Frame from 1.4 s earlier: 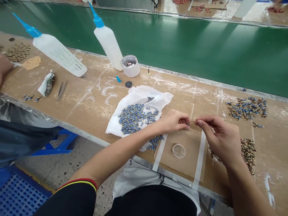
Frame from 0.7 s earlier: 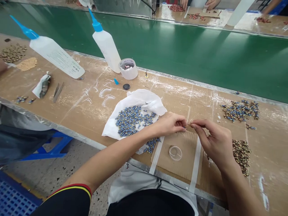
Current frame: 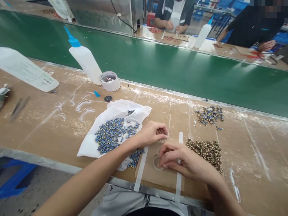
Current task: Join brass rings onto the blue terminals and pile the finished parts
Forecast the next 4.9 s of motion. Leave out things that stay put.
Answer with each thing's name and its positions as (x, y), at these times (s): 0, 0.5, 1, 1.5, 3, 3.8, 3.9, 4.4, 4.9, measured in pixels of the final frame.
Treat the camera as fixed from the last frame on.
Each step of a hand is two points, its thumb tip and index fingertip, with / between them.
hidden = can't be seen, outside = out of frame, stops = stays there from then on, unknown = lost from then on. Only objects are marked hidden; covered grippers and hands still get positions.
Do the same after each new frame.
thin wooden toothpick: (167, 148) (159, 161) stops
small blue terminal: (167, 136) (165, 135) (164, 135) (168, 126) stops
small brass ring: hidden hidden hidden (176, 119) (170, 125) (170, 124) (170, 124) stops
left hand: (167, 137)/(167, 137) (165, 134)/(164, 134) (165, 136)/(163, 135) (170, 128)/(170, 127) (165, 125)/(165, 129) (167, 125)/(168, 128) (167, 125)/(167, 129) (166, 127)/(166, 132) (165, 127)/(164, 133)
right hand: (164, 166)/(159, 171) (175, 153)/(166, 147) (190, 139)/(185, 141) (178, 121)/(176, 121) (170, 127)/(172, 130) (171, 125)/(171, 127) (170, 126)/(171, 127) (170, 127)/(171, 131) (170, 127)/(170, 130)

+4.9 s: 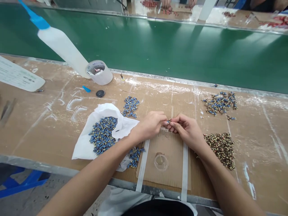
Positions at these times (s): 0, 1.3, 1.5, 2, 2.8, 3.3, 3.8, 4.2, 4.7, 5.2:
thin wooden toothpick: (161, 160) (161, 160) (161, 160) (161, 160) (161, 160) (159, 160) (165, 156) (179, 126) (177, 126) (177, 127)
small blue terminal: (169, 121) (168, 125) (167, 124) (199, 108) hidden hidden hidden hidden hidden hidden
small brass ring: (170, 121) (170, 124) (169, 123) (201, 108) hidden hidden hidden hidden hidden hidden
small blue terminal: hidden hidden hidden hidden hidden (166, 127) (170, 132) stops
left hand: (166, 122)/(165, 129) (162, 126)/(162, 131) (161, 126)/(161, 130) (145, 128)/(145, 130) (163, 122)/(165, 120) (166, 127)/(167, 127) (170, 132)/(169, 131) (171, 134)/(170, 132) stops
right hand: (171, 123)/(172, 125) (170, 125)/(172, 130) (170, 125)/(172, 130) (200, 111)/(200, 111) (164, 159)/(162, 157) (161, 159)/(159, 165) (167, 152)/(168, 155) (187, 124)/(187, 123) (183, 124)/(184, 123) (182, 125)/(183, 124)

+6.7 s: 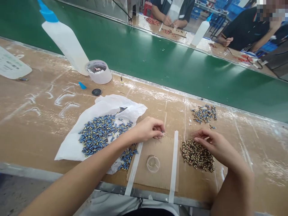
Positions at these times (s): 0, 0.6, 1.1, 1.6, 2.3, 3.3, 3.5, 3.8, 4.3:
small blue terminal: (163, 134) (166, 132) (168, 128) (167, 129) (165, 135) (165, 131) (165, 133) stops
small brass ring: hidden (194, 132) (173, 128) (171, 128) (167, 134) (167, 130) (167, 132) stops
left hand: (164, 136)/(164, 135) (166, 134)/(166, 134) (166, 130)/(171, 130) (167, 129)/(167, 132) (159, 135)/(161, 136) (164, 131)/(162, 135) (163, 133)/(161, 137) (160, 134)/(160, 137) (167, 136)/(161, 143)
right hand: (195, 137)/(194, 137) (195, 134)/(194, 133) (174, 130)/(174, 128) (170, 132)/(171, 132) (166, 136)/(168, 140) (168, 132)/(167, 134) (167, 134)/(167, 138) (167, 135)/(168, 139) (170, 138)/(167, 129)

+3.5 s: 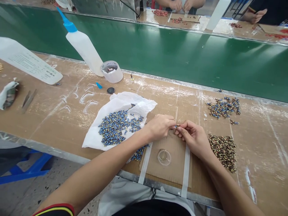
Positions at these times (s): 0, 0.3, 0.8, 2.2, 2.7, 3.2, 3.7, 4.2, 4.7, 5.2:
small blue terminal: (176, 127) (175, 128) (176, 127) (175, 128) (175, 127) (214, 107) (228, 105) hidden hidden hidden
small brass ring: (178, 125) (177, 127) (178, 127) (177, 127) (177, 126) (217, 107) (232, 105) hidden hidden hidden
left hand: (173, 126)/(172, 131) (170, 128)/(171, 131) (177, 129)/(170, 136) (170, 128)/(169, 133) (171, 127)/(170, 132) (157, 119)/(155, 123) (133, 122)/(134, 124) (126, 110)/(123, 114) (171, 113)/(167, 113) (173, 122)/(172, 120)
right hand: (177, 128)/(178, 132) (177, 129)/(179, 133) (180, 131)/(177, 122) (178, 129)/(179, 135) (178, 129)/(179, 133) (213, 110)/(212, 111) (231, 105)/(225, 104) (215, 104)/(211, 99) (195, 120)/(187, 117) (174, 140)/(169, 137)

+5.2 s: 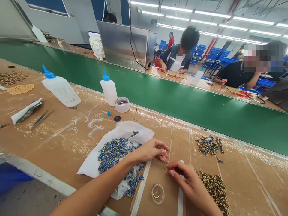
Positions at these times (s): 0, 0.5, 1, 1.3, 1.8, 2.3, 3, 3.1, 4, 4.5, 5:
thin wooden toothpick: (158, 191) (160, 189) (161, 188) (161, 189) (161, 190) (165, 188) (180, 160) (179, 159) (178, 161) (163, 191) (161, 189)
small blue terminal: (168, 154) (170, 159) (170, 165) (170, 163) (170, 162) (171, 156) (173, 161) (173, 161) (173, 162) (172, 161) (173, 158)
left hand: (170, 153)/(170, 152) (172, 162)/(171, 159) (174, 168)/(168, 161) (173, 166)/(168, 159) (173, 165)/(170, 163) (172, 161)/(174, 160) (172, 163)/(175, 163) (172, 164)/(175, 164) (171, 164)/(174, 164) (172, 163)/(174, 164) (172, 159)/(175, 161)
right hand: (171, 173)/(166, 169) (160, 186)/(158, 182) (162, 185)/(158, 184) (160, 186)/(158, 188) (166, 184)/(162, 192) (169, 178)/(167, 183) (184, 162)/(183, 160) (184, 162)/(183, 160) (181, 163)/(180, 161) (170, 187)/(167, 191) (201, 153)/(199, 150)

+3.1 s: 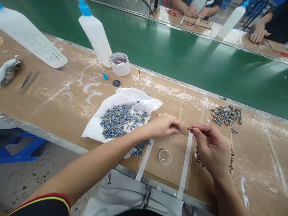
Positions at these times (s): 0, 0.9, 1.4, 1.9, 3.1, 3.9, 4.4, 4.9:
thin wooden toothpick: (187, 128) (185, 130) (168, 156) (165, 155) stops
small brass ring: hidden hidden hidden hidden (196, 130) (192, 130) (192, 128) (188, 128)
left hand: (178, 132)/(181, 132) (177, 132)/(180, 133) (178, 131)/(181, 132) (179, 128)/(182, 129) (180, 130)/(180, 130) stops
right hand: (194, 131)/(192, 129) (190, 132)/(189, 130) (176, 155)/(173, 158) (215, 123)/(213, 119) (198, 132)/(195, 130) (193, 131)/(194, 126) (192, 130)/(192, 129) (190, 132)/(190, 126)

